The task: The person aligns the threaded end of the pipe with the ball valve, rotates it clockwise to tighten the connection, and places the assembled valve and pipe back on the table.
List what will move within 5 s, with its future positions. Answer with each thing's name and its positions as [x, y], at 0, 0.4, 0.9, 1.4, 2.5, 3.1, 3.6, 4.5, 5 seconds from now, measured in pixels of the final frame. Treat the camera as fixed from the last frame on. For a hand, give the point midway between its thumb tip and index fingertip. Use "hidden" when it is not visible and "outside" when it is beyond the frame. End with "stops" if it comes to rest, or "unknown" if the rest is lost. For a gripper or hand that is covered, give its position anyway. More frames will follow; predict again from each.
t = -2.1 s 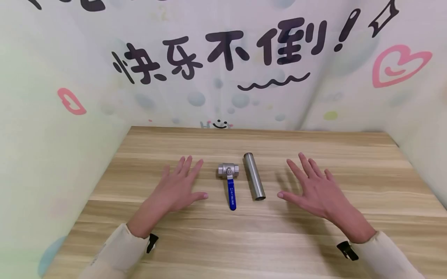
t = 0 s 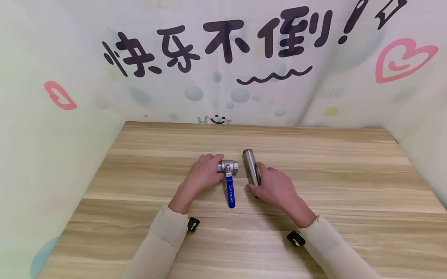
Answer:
steel ball valve with blue handle: [228, 172] [228, 172] [228, 172] [228, 172] [230, 168] [229, 163] [223, 158] [222, 153] [222, 153]
threaded steel pipe: [253, 173] [252, 173] [253, 173] [255, 170] [260, 161] [262, 153] [266, 146] [263, 148] [263, 150]
left hand: [223, 165] [223, 167] [223, 169] [222, 174] [227, 163] [225, 159] [219, 153] [220, 147] [220, 148]
right hand: [251, 174] [252, 175] [254, 175] [256, 175] [264, 169] [267, 151] [274, 143] [272, 145] [273, 148]

